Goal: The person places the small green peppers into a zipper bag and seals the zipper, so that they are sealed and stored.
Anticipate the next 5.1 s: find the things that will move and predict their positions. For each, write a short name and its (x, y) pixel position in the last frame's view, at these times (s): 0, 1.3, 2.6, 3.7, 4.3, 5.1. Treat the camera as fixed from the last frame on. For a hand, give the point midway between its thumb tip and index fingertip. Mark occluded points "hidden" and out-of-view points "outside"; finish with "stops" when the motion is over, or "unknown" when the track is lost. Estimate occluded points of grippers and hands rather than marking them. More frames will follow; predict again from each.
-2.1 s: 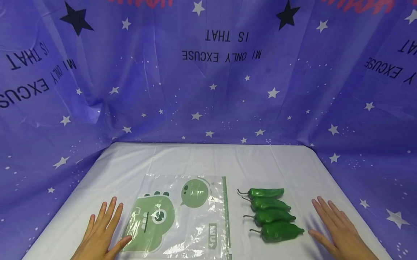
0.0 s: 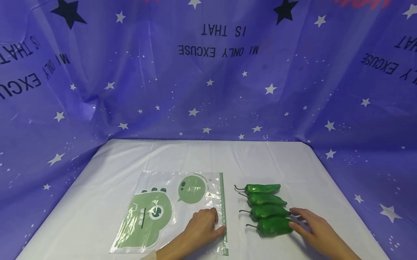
clear zipper bag with green dinosaur print: (173, 211) (176, 208) (176, 207) (176, 206) (176, 204) (183, 201)
small green pepper: (275, 227) (276, 224) (270, 211) (251, 192) (239, 191) (232, 182)
left hand: (219, 227) (223, 229) (219, 227) (216, 222) (218, 217) (219, 208)
right hand: (290, 219) (294, 227) (293, 210) (268, 192) (257, 188) (247, 180)

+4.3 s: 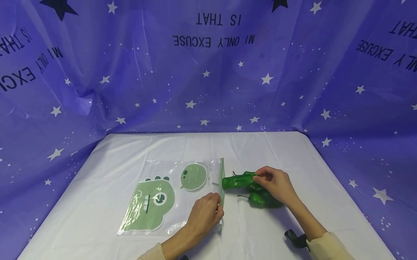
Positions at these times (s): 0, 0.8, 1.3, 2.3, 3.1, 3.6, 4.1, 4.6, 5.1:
clear zipper bag with green dinosaur print: (176, 196) (183, 192) (184, 192) (183, 194) stops
small green pepper: (237, 181) (230, 173) (225, 173) (217, 170) (212, 171) stops
left hand: (217, 207) (218, 198) (216, 192) (215, 189) (216, 191) stops
right hand: (254, 178) (245, 170) (240, 169) (231, 166) (226, 167) (226, 168) (225, 170) (227, 169) (247, 169)

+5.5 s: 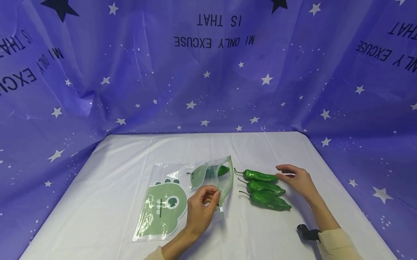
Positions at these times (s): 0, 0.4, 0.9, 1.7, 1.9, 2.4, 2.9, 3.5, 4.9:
small green pepper: (259, 176) (259, 176) (262, 178) (265, 177) (267, 173) (263, 169) (251, 173) (239, 172) (221, 173)
right hand: (276, 172) (278, 178) (277, 179) (278, 175) (280, 171) (279, 165) (266, 167) (251, 167) (234, 170)

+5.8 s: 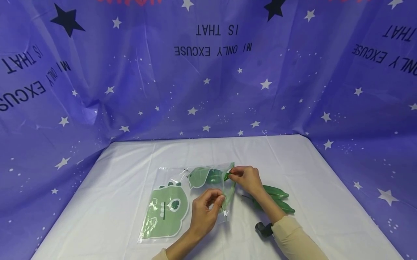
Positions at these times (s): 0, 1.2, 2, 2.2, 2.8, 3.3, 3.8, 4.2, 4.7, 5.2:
small green pepper: (271, 192) (271, 192) (271, 192) (268, 192) (269, 188) (266, 176) (255, 178) (245, 178) (236, 179) (227, 179)
right hand: (228, 175) (283, 183) (285, 194) (285, 195) (287, 188) (285, 178) (274, 176) (262, 175) (253, 174) (243, 175)

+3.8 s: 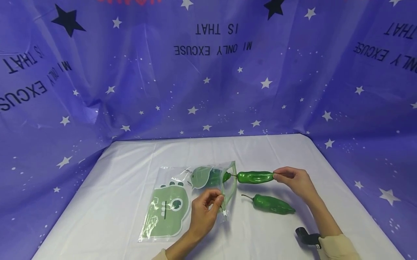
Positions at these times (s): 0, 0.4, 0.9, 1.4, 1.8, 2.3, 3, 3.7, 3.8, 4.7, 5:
small green pepper: (254, 177) (244, 177) (235, 178) (226, 178) (221, 179) (218, 180) (216, 182) stops
right hand: (274, 175) (262, 174) (253, 173) (243, 174) (237, 178) (233, 179) (231, 180) (264, 184) (273, 189) (288, 206) (290, 199)

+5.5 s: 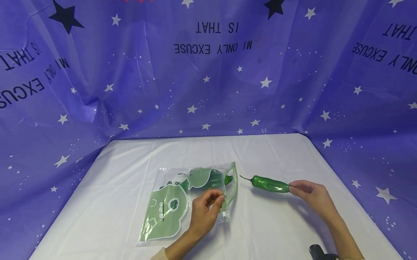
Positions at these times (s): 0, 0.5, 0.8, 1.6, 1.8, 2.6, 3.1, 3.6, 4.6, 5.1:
small green pepper: (269, 185) (258, 180) (249, 180) (242, 179) (239, 177) (230, 177) (224, 179) (221, 178) stops
left hand: (222, 197) (222, 198) (223, 198) (225, 200) (226, 200) (230, 202) stops
right hand: (290, 188) (279, 183) (269, 183) (260, 182) (257, 181) (245, 178) (239, 179) (236, 179) (232, 180) (237, 182)

